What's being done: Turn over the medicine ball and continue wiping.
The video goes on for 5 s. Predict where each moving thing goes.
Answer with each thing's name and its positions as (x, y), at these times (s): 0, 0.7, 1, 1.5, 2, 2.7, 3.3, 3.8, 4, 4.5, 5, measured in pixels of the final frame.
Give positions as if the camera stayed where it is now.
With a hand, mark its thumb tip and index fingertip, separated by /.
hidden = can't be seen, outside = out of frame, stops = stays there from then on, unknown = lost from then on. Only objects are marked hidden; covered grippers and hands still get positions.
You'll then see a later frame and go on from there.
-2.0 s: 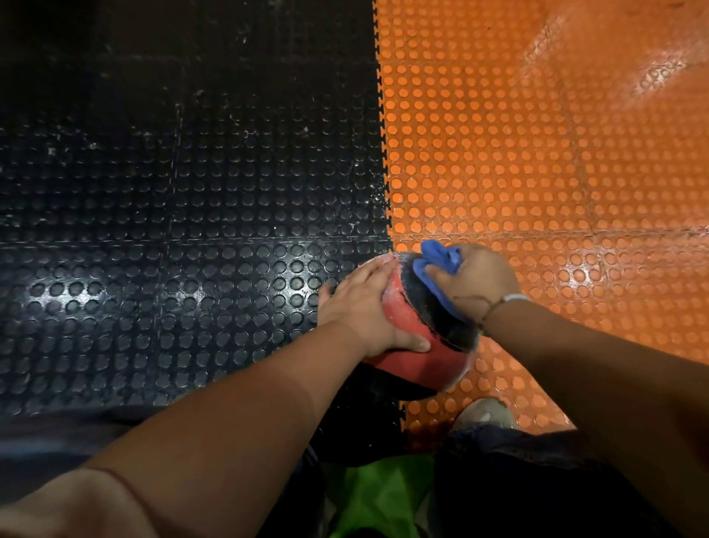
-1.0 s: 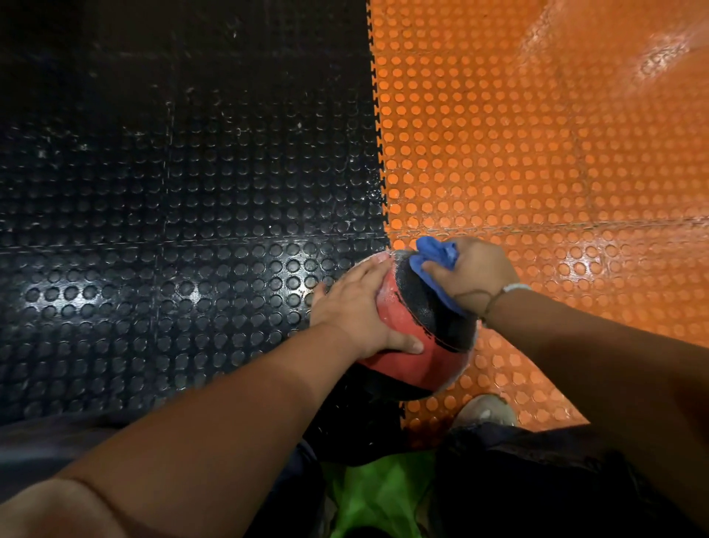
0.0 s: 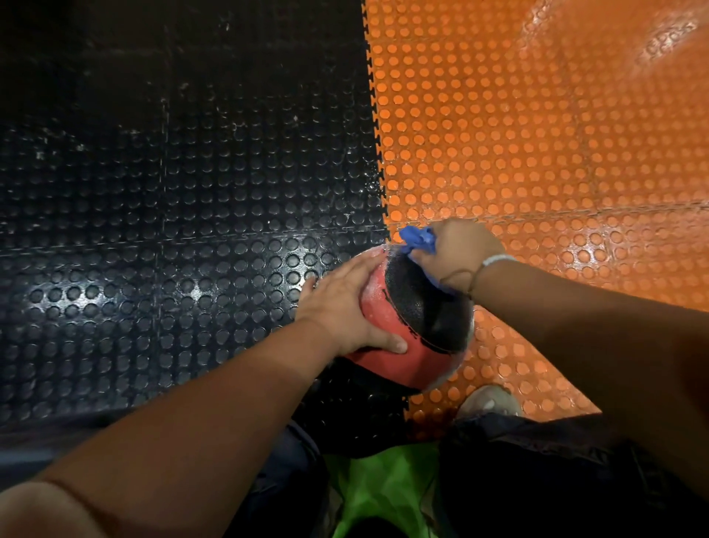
red and black medicine ball: (405, 317) (403, 342) (401, 341) (402, 337) (404, 337) (405, 338) (402, 340) (394, 340) (394, 343) (389, 351) (383, 342)
blue cloth: (420, 243) (411, 295) (403, 312) (436, 264) (405, 275) (421, 264) (439, 272) (416, 285) (444, 294) (443, 311) (420, 293)
left hand: (406, 348)/(384, 248) (417, 361)/(381, 272) (412, 357)/(380, 271) (411, 352)/(377, 266) (416, 347)/(385, 264) (420, 353)/(386, 267) (411, 357)/(378, 270) (414, 348)/(377, 267) (410, 352)/(372, 269) (409, 368)/(382, 283) (409, 346)/(372, 270)
right hand: (410, 242)/(424, 244) (397, 301)/(399, 286) (388, 314)/(391, 301) (423, 264)/(444, 269) (395, 279)/(406, 279) (411, 267)/(426, 269) (426, 268)/(444, 275) (399, 278)/(423, 295) (427, 280)/(446, 300) (425, 301)/(442, 313) (405, 283)/(420, 299)

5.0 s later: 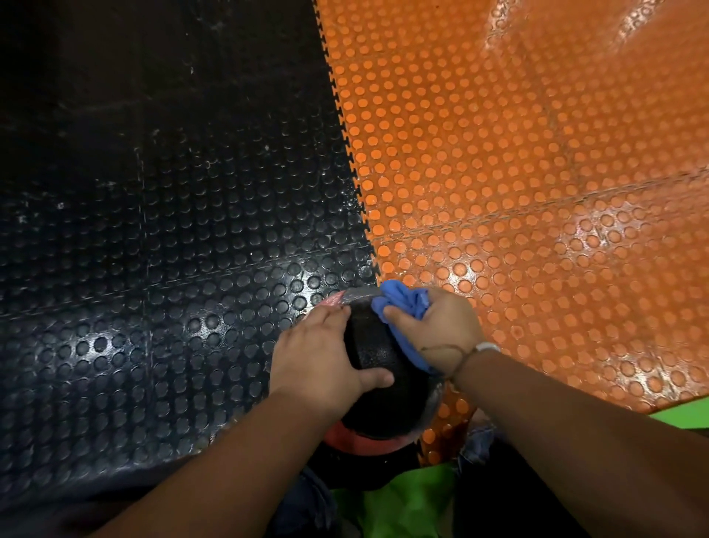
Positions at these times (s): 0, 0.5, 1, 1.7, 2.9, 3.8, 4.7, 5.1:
red and black medicine ball: (370, 368) (365, 385) (357, 390) (364, 394) (363, 396) (372, 394) (378, 389) (378, 389)
blue cloth: (401, 312) (363, 310) (368, 319) (373, 310) (347, 342) (407, 313) (401, 312) (410, 310)
left hand: (397, 369)/(351, 293) (386, 399)/(351, 316) (372, 393)/(330, 313) (386, 400)/(340, 323) (394, 413)/(338, 328) (400, 413)/(346, 324) (412, 399)/(351, 315) (414, 398)/(354, 311)
right hand: (384, 303)/(402, 318) (352, 313)/(366, 321) (354, 323)/(370, 328) (362, 318)/(373, 317) (334, 342)/(338, 334) (393, 303)/(413, 313) (380, 301)/(407, 319) (393, 302)/(425, 319)

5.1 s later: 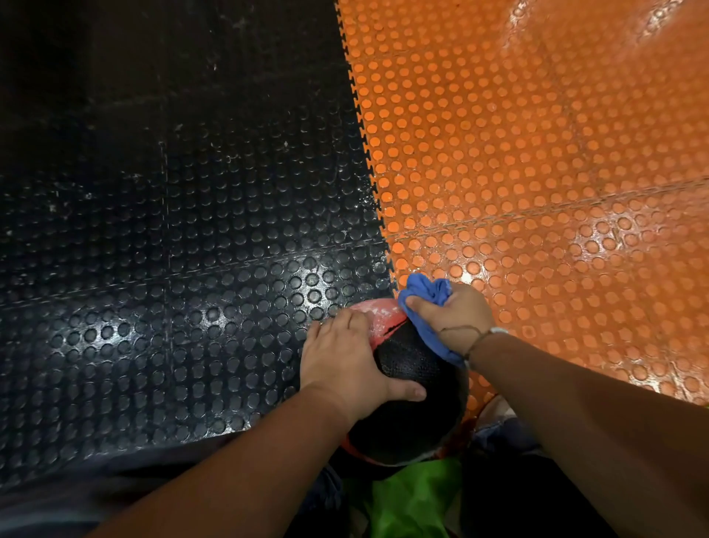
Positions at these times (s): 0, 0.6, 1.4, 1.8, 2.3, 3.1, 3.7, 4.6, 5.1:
red and black medicine ball: (392, 379) (375, 383) (374, 376) (375, 378) (375, 383) (382, 389) (390, 388) (402, 393) (398, 392)
blue cloth: (425, 305) (451, 317) (398, 300) (419, 311) (401, 306) (377, 336) (443, 331) (445, 334) (421, 325)
left hand: (427, 390)/(370, 305) (384, 392)/(339, 312) (402, 380)/(346, 300) (397, 385)/(348, 302) (395, 401)/(344, 311) (402, 371)/(358, 310) (425, 384)/(378, 308) (435, 395)/(397, 318) (422, 390)/(389, 319)
right hand: (409, 296)/(440, 314) (433, 306)/(450, 324) (390, 305)/(380, 292) (414, 295)/(409, 302) (400, 304)/(391, 309) (374, 343)/(355, 332) (435, 313)/(431, 324) (433, 311)/(433, 316) (419, 324)/(416, 325)

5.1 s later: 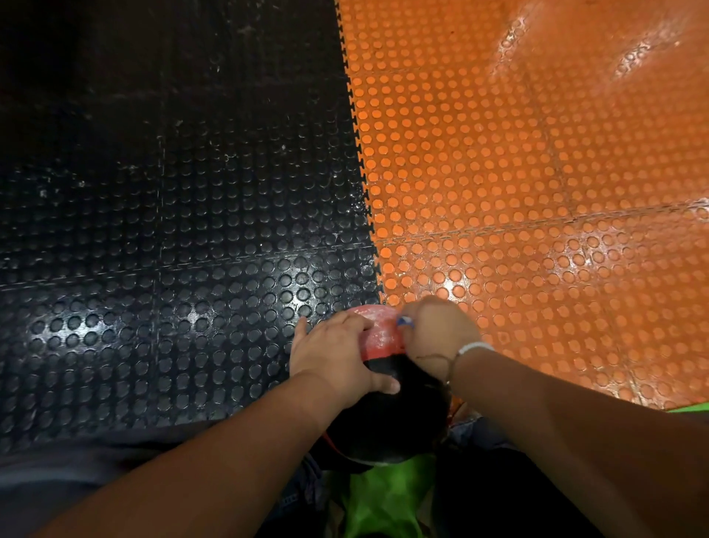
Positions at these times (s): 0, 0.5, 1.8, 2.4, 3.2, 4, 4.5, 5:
blue cloth: (404, 322) (386, 329) (451, 348) (402, 316) (397, 326) (423, 306) (398, 311) (406, 314)
left hand: (402, 381)/(375, 315) (403, 370)/(374, 309) (390, 385)/(366, 299) (400, 383)/(375, 300) (409, 379)/(384, 303) (412, 379)/(385, 298) (417, 379)/(390, 300) (411, 387)/(388, 303)
right hand: (402, 321)/(399, 322) (383, 329)/(372, 326) (428, 314)/(437, 319) (400, 312)/(393, 313) (397, 322)/(387, 320) (415, 297)/(416, 305) (395, 310)/(388, 313) (412, 311)/(404, 314)

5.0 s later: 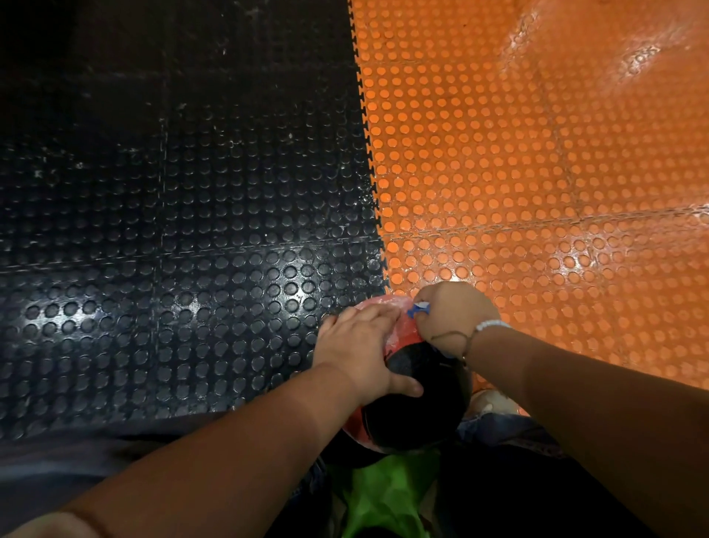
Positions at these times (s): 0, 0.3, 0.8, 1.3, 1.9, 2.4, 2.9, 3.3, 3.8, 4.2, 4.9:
red and black medicine ball: (401, 374) (398, 373) (399, 376) (400, 380) (399, 378) (390, 382) (416, 390) (407, 388) (415, 380) stops
blue cloth: (419, 310) (405, 322) (415, 316) (400, 310) (391, 319) (384, 340) (425, 348) (415, 339) (436, 315) (442, 313) (452, 317)
left hand: (425, 384)/(400, 298) (425, 379)/(399, 298) (421, 382)/(397, 299) (404, 384)/(368, 298) (410, 379)/(371, 311) (407, 388)/(359, 305) (414, 403)/(395, 321) (414, 404)/(376, 316) (425, 379)/(381, 304) (429, 386)/(388, 308) (419, 391)/(379, 308)
right hand: (425, 307)/(417, 310) (405, 317)/(394, 315) (412, 309)/(410, 317) (400, 306)/(400, 303) (388, 320)/(380, 312) (376, 339)/(363, 326) (418, 347)/(407, 343) (404, 337)/(395, 319) (427, 312)/(425, 302) (438, 312)/(436, 308) (442, 310)/(444, 317)

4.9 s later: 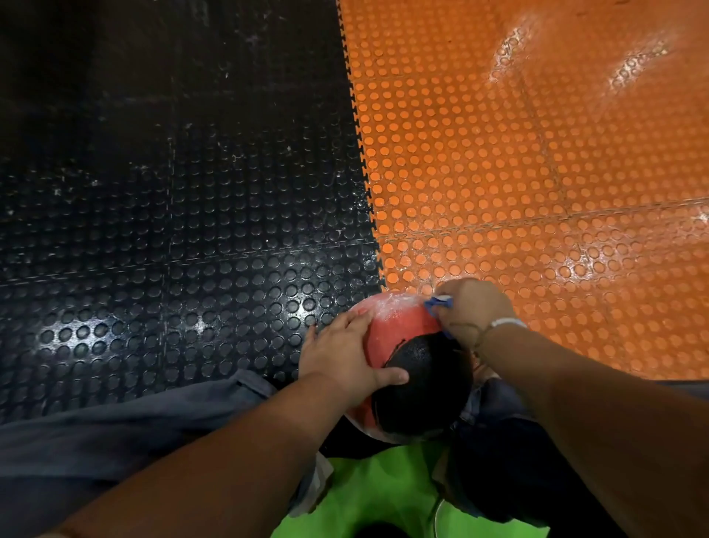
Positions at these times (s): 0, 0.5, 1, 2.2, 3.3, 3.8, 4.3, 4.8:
red and black medicine ball: (404, 367) (401, 367) (399, 373) (403, 375) (405, 375) (405, 378) (402, 385) (407, 380)
blue cloth: (439, 304) (435, 308) (384, 335) (419, 305) (421, 313) (413, 306) (385, 335) (405, 326)
left hand: (409, 373)/(371, 299) (404, 374)/(366, 300) (406, 382)/(371, 314) (412, 378)/(377, 311) (414, 378)/(384, 308) (417, 380)/(376, 306) (420, 386)/(379, 311) (425, 377)/(386, 307)
right hand: (429, 298)/(432, 305) (431, 303)/(424, 295) (380, 335)/(372, 323) (410, 301)/(409, 303) (410, 303)/(413, 298) (401, 307)/(402, 300) (373, 333)/(370, 329) (395, 323)/(388, 317)

